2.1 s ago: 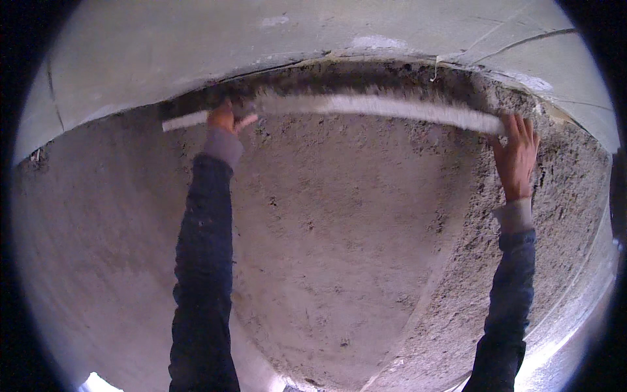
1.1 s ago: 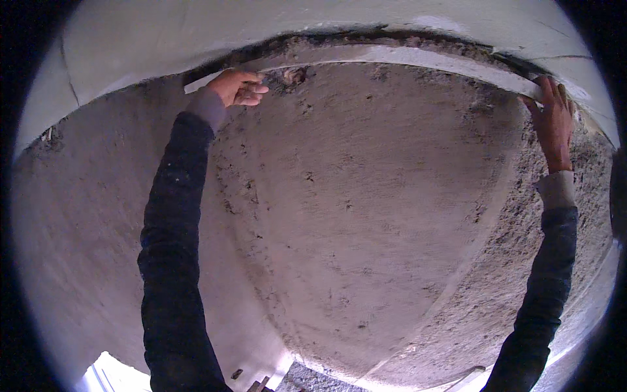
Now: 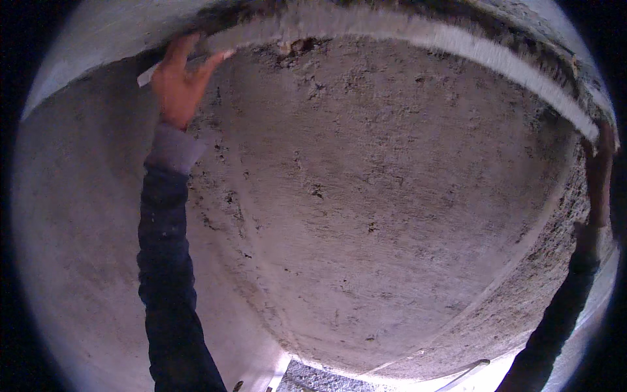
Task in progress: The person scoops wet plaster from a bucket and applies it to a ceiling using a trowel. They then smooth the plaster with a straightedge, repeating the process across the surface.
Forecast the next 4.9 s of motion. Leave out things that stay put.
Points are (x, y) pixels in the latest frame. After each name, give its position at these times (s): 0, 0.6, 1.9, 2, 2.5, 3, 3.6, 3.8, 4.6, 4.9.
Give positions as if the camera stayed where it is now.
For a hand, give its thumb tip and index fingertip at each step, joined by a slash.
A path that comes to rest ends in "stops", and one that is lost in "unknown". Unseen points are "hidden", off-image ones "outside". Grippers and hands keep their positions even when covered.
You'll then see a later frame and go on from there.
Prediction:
long metal straightedge: (402, 29) (418, 17) (422, 229) (420, 217) (384, 250) (362, 184) (357, 270) (362, 296) (387, 225) (410, 193)
left hand: (222, 58)/(198, 43) (214, 60)/(194, 43) (237, 197)/(225, 175) (237, 190)/(223, 168) (250, 232)/(237, 210) (246, 183)/(228, 163) (259, 252)/(250, 233) (276, 290)/(269, 274) (245, 210)/(231, 189) (229, 177)/(220, 154)

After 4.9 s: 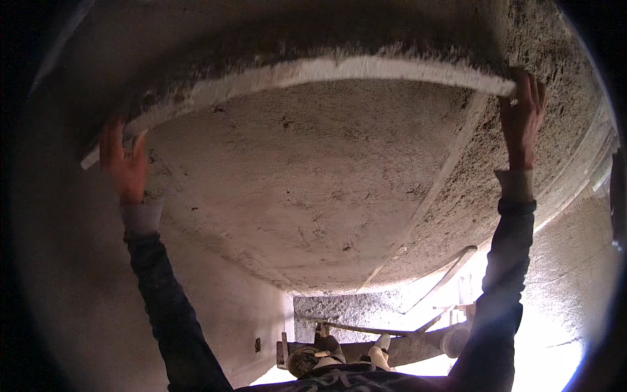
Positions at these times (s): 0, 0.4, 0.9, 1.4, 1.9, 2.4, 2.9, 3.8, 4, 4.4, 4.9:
long metal straightedge: (313, 67) (322, 194) (338, 258) (363, 341) (304, 376) outside (320, 391) outside outside outside outside
wooden-handled trowel: (318, 354) (318, 354) (318, 354) (318, 354) (318, 354) (318, 354) (318, 354) (318, 354) (312, 357) (305, 367) outside
left hand: (139, 134)/(122, 117) (205, 219)/(189, 204) (272, 286)/(256, 277) (321, 358)/(304, 357) (327, 371)/(315, 376) (347, 378)/(340, 381) (359, 376)/(338, 385) outside outside outside outside
right hand: (504, 91)/(510, 73) (471, 182)/(469, 170) (463, 224)/(462, 210) (476, 308)/(470, 292) (310, 379)/(304, 377) outside outside (326, 354)/(328, 344) (318, 358)/(322, 353) (348, 364)/(339, 357) outside

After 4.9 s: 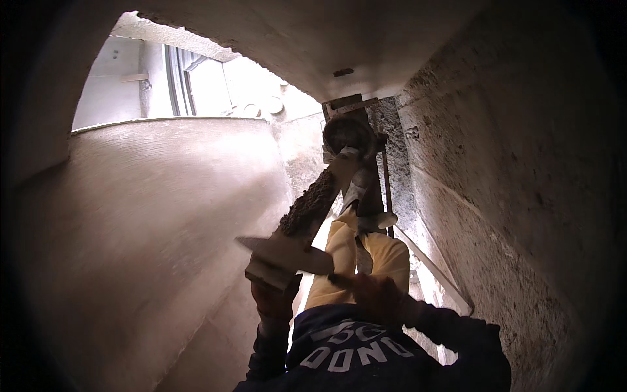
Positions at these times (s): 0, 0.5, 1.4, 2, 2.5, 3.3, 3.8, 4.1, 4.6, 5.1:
long metal straightedge: (309, 214) (317, 202) (306, 193) (317, 255) hidden hidden hidden hidden hidden hidden
wooden-handled trowel: (304, 260) (373, 157) (372, 160) hidden hidden hidden hidden hidden hidden hidden
left hand: (302, 274)/(272, 252) (305, 273)/(267, 249) (285, 219)/(255, 188) outside/(125, 244) unknown
right hand: (357, 289)/(342, 272) (375, 182)/(381, 175) (347, 210)/(365, 187) (389, 242)/(411, 230) (527, 340)/(530, 366) unknown

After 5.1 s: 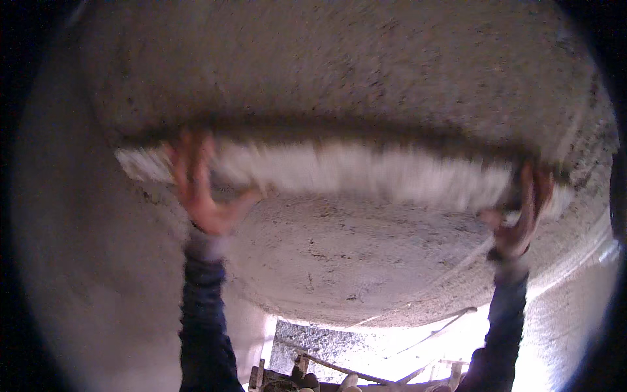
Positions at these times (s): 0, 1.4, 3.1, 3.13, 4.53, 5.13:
long metal straightedge: (353, 169) (339, 264) (340, 307) (339, 308) (332, 310) (327, 306)
left hand: (256, 182)/(209, 136) (274, 254)/(254, 248) (297, 296)/(288, 294) (301, 299)/(293, 297) (306, 307)/(297, 303) (307, 307)/(285, 304)
right hand: (485, 211)/(528, 165) (423, 275)/(457, 261) (373, 305)/(385, 303) (372, 308)/(382, 305) (363, 313)/(370, 310) (395, 309)/(399, 303)

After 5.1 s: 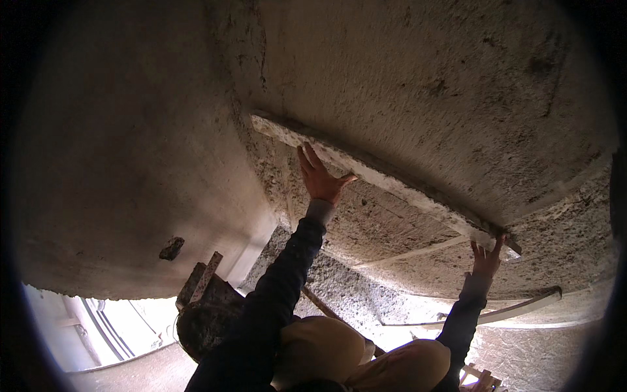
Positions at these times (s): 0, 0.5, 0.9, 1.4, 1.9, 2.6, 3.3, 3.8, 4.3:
long metal straightedge: (392, 183) (414, 157) (396, 211) (385, 202) (372, 218) (382, 216) (407, 167) (370, 212) (372, 211)
left hand: (351, 173)/(312, 144) (332, 109)/(320, 109) (327, 178)/(318, 177) (320, 159)/(299, 154) (320, 185)/(306, 181) (308, 177)/(305, 172) (319, 133)/(324, 106) (331, 185)/(314, 183) (330, 181)/(314, 182)
right hand: (501, 239)/(499, 235) (522, 229)/(520, 223) (474, 246)/(479, 258) (468, 252)/(462, 249) (444, 255)/(440, 255) (452, 255)/(449, 259) (495, 238)/(503, 233) (453, 261)/(451, 253) (450, 251)/(456, 250)

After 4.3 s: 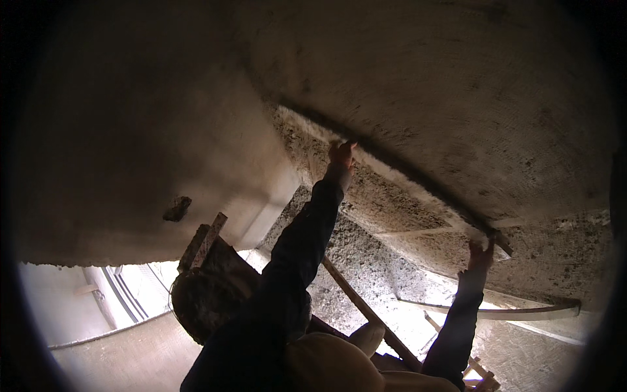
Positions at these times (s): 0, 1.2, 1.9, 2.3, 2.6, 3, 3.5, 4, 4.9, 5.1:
long metal straightedge: (402, 178) (427, 158) hidden hidden hidden outside outside (430, 373) outside outside
left hand: (355, 140)/(337, 140) (342, 97)/(331, 94) unknown
right hand: (483, 238)/(488, 237) (512, 236)/(507, 242) unknown

